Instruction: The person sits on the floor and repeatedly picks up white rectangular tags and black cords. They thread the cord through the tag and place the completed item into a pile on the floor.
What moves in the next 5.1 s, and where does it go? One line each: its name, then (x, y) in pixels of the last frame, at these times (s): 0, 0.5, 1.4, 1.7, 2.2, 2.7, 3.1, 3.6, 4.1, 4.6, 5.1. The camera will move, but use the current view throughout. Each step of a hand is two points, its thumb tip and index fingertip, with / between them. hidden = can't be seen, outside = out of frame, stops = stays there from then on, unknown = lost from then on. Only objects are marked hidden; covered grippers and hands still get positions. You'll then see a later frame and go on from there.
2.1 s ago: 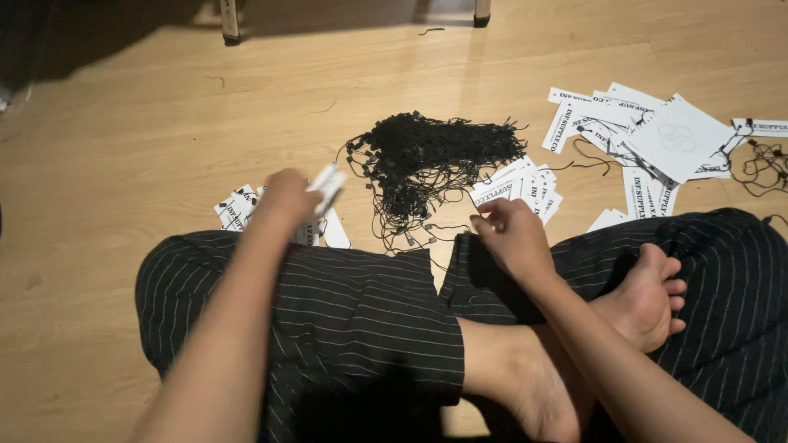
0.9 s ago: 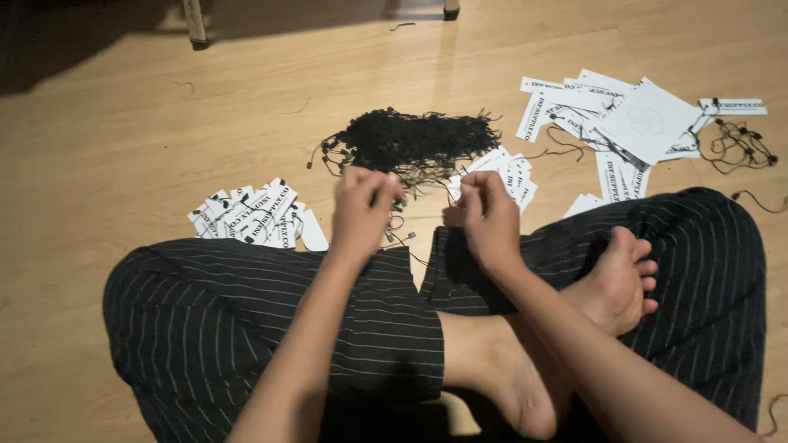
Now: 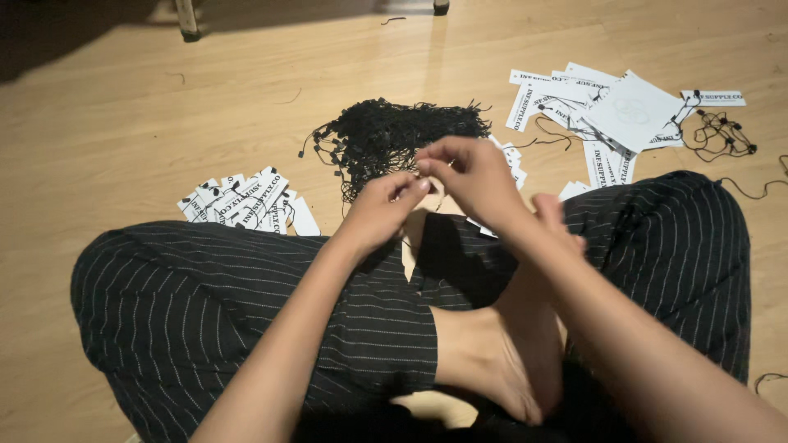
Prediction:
white printed rectangular tag: hidden hidden hidden hidden hidden (499, 204) (505, 203) (473, 173) (468, 196) (463, 217) (457, 226)
thin black cord with clasp: (420, 180) (413, 148) (431, 151) (436, 152) (433, 172) (407, 196) (405, 201) (409, 193) (404, 207) (409, 213) (412, 212)
left hand: (428, 188)/(428, 194) (397, 137)/(413, 147) (370, 129)/(359, 154) (447, 149)/(455, 169) (433, 146)/(451, 164) (427, 174)/(427, 184) (416, 178)/(419, 176) (421, 171)/(424, 169) (413, 172)/(417, 171) (421, 185)/(424, 185) (418, 187)/(422, 188)
right hand: (423, 166)/(418, 158) (428, 128)/(419, 113) (478, 137)/(471, 126) (443, 167)/(433, 130) (438, 184)/(432, 162) (490, 188)/(526, 171) (497, 189)/(531, 168) (462, 157)/(463, 149) (455, 179)/(456, 165) (466, 144)/(458, 168) (430, 185)/(432, 181)

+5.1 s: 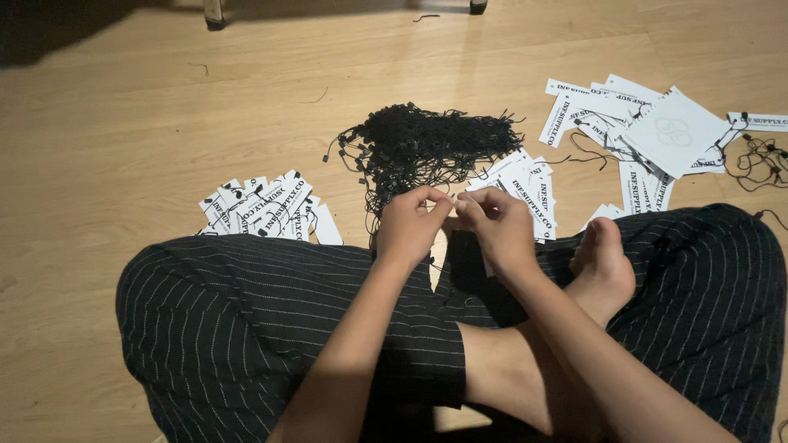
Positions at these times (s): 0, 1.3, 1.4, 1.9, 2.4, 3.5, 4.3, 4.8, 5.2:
white printed rectangular tag: (484, 246) (473, 228) (467, 226) (503, 202) (457, 159) (567, 191) (501, 152) (438, 185) (437, 192)
thin black cord with clasp: (441, 234) (438, 229) (440, 229) (459, 206) (438, 188) (523, 167) (475, 174) (426, 171) (417, 167)
left hand: (449, 209)/(453, 208) (452, 204)/(453, 197) (453, 204)/(457, 204) (461, 197)/(454, 197) (433, 172)/(427, 151) (507, 171)/(505, 152) (459, 174)/(467, 155) (425, 170)/(429, 149) (430, 183)/(414, 166)
right hand: (460, 203)/(461, 198) (453, 193)/(451, 197) (454, 188)/(453, 196) (532, 190)/(538, 190) (437, 212)/(437, 202) (546, 162)/(523, 158) (490, 172)/(487, 172) (440, 179)/(441, 172) (433, 173)/(437, 168)

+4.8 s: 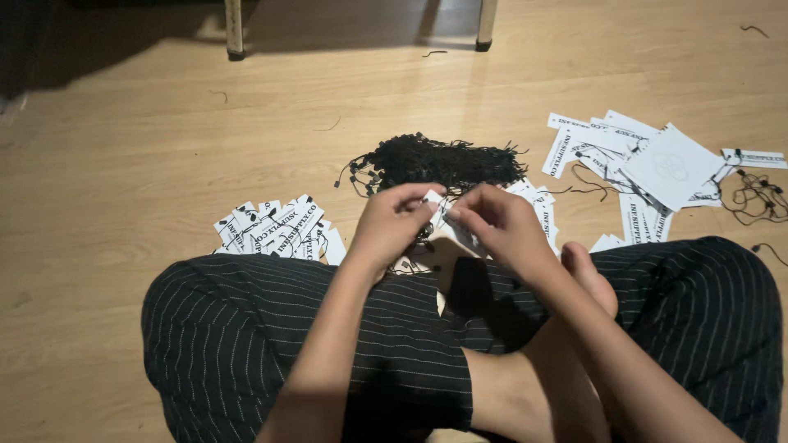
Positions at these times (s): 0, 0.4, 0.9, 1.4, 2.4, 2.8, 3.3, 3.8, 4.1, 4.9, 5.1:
white printed rectangular tag: (452, 223) (451, 230) (303, 238) stops
thin black cord with clasp: (441, 210) (432, 207) (300, 219) (297, 228) stops
white printed rectangular tag: hidden hidden hidden hidden hidden hidden (515, 252) (513, 205) (490, 209) (461, 235) (454, 240)
thin black cord with clasp: hidden hidden hidden hidden (462, 225) (418, 233) (434, 238) (433, 251) (436, 259) (444, 262) (445, 260)
left hand: (438, 207)/(443, 187) (444, 220)/(427, 202) (293, 226)/(292, 211) (398, 272)/(394, 267) (431, 196)/(476, 244) (360, 191)/(378, 184) (428, 207)/(450, 218) (432, 223)/(451, 236) (437, 236)/(437, 265) (450, 242)/(448, 266) (452, 240)/(451, 263)
right hand: (453, 216)/(454, 209) (446, 210)/(450, 205) (481, 250)/(506, 225) (446, 279)/(449, 265) (485, 197)/(479, 197) (455, 254)/(472, 262) (507, 242)/(533, 224) (514, 232)/(530, 225) (501, 235)/(498, 209) (462, 223)/(458, 225) (455, 230)/(446, 218)

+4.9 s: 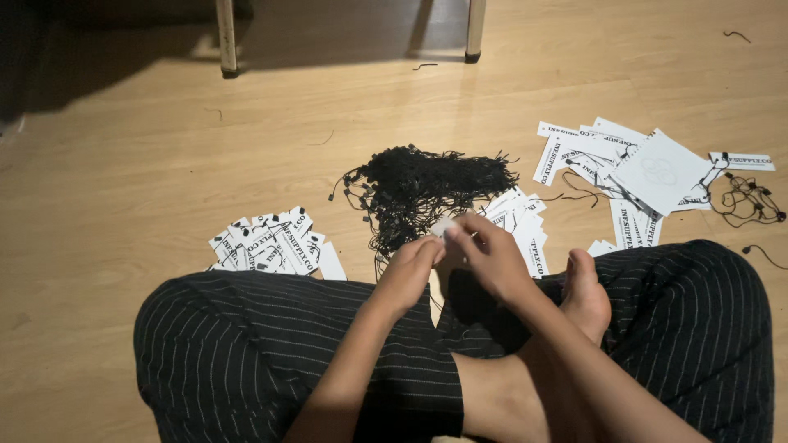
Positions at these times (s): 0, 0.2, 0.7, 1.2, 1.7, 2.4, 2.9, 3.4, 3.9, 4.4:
white printed rectangular tag: (449, 240) (443, 245) (440, 259) (471, 266) (469, 238) (474, 241) (453, 243) (431, 239) (440, 240) (450, 239)
thin black cord with clasp: (433, 267) (434, 264) (428, 250) (447, 234) (451, 211) (446, 221) (437, 230) (411, 238) (435, 235) (447, 225)
left hand: (438, 247)/(438, 270) (440, 245)/(440, 268) (430, 234)/(430, 262) (453, 246)/(447, 247) (420, 209)/(420, 219) (439, 232)/(433, 207) (425, 240)/(424, 210) (418, 235)/(407, 221) (444, 243)/(417, 205) (450, 236)/(445, 234)
right hand: (450, 228)/(446, 231) (443, 235)/(434, 224) (432, 242)/(426, 228) (455, 231)/(448, 241) (538, 203)/(532, 206) (471, 238)/(470, 229) (471, 208)/(474, 207) (437, 246)/(427, 254) (449, 253)/(454, 254) (453, 233)/(473, 236)

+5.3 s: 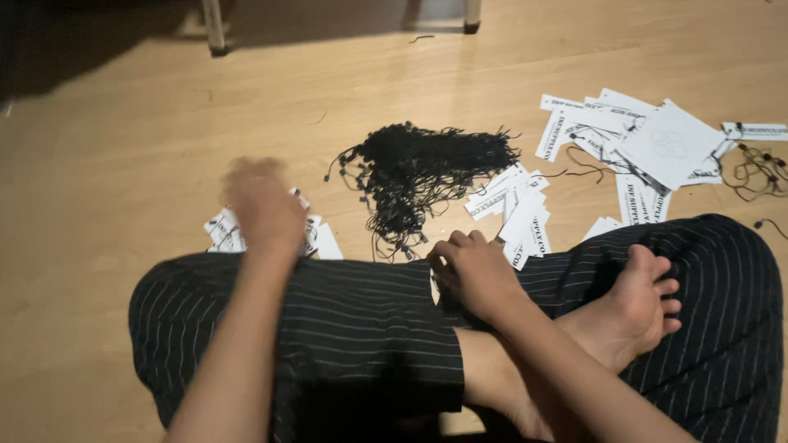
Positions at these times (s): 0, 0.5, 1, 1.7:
white printed rectangular tag: (320, 225) (264, 229) stops
thin black cord with clasp: (314, 212) (256, 217) stops
thin black cord with clasp: hidden hidden (424, 245) (437, 230)
left hand: (288, 200)/(267, 166) (415, 248)/(409, 255) (416, 257)/(418, 251) (443, 219)/(446, 226)
right hand: (442, 281)/(438, 261) (439, 283)/(439, 272) (439, 267)/(441, 264) (445, 234)/(442, 246)

